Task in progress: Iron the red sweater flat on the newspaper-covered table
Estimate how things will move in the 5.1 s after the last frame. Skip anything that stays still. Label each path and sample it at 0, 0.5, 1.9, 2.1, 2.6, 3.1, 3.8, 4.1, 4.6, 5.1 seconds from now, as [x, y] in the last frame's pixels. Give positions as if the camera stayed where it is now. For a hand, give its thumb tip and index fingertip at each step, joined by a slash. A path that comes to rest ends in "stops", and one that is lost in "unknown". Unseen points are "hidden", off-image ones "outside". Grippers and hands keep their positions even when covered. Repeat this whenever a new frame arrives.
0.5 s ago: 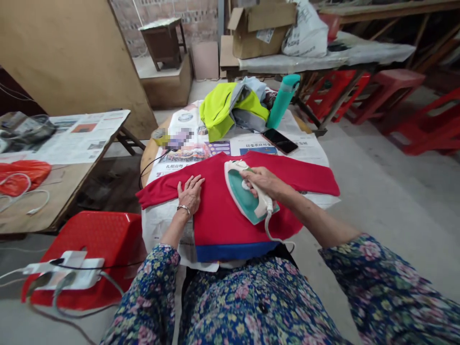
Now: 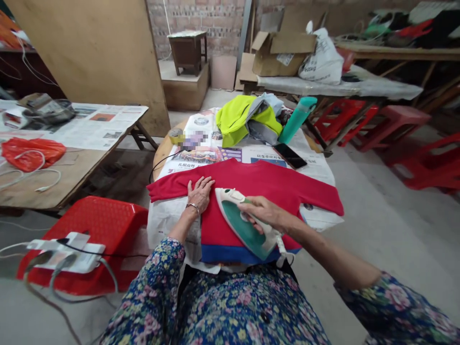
teal and white iron: [247, 222] [264, 207] [251, 197] [249, 194] [277, 192] [276, 211] [244, 182] [260, 212] [271, 223] [268, 217]
red sweater with blue hem: [237, 196] [237, 196] hidden [229, 208] [261, 203] [258, 212] [258, 212] [258, 212] [258, 212] [274, 187]
right hand: [231, 206]/[247, 214] [249, 186]/[260, 193] [239, 178]/[248, 185] [238, 173]/[245, 181] [284, 183]/[281, 192] [266, 200]/[277, 208] [223, 163]/[237, 168] [245, 199]/[260, 206] [261, 222]/[272, 222] [260, 222]/[265, 220]

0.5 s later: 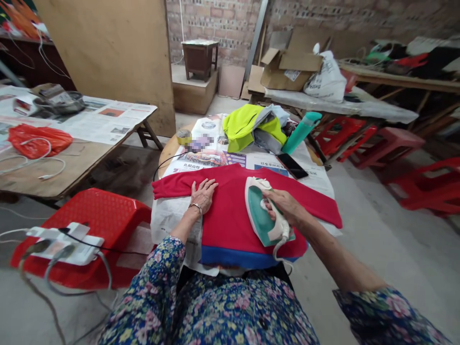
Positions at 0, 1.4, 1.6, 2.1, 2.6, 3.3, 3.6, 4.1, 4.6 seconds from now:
teal and white iron: [266, 212] [254, 201] [252, 199] [280, 198] [280, 216] [247, 187] [262, 216] [273, 227] [270, 222]
red sweater with blue hem: [236, 213] hidden [228, 211] [260, 206] [263, 216] [263, 216] [263, 216] [263, 216] [278, 193]
right hand: [253, 191]/[263, 198] [243, 182]/[252, 190] [243, 177]/[249, 185] [288, 189]/[284, 199] [271, 205]/[280, 213] [229, 166]/[242, 172] [249, 203]/[263, 211] [264, 226]/[273, 227] [263, 226]/[267, 225]

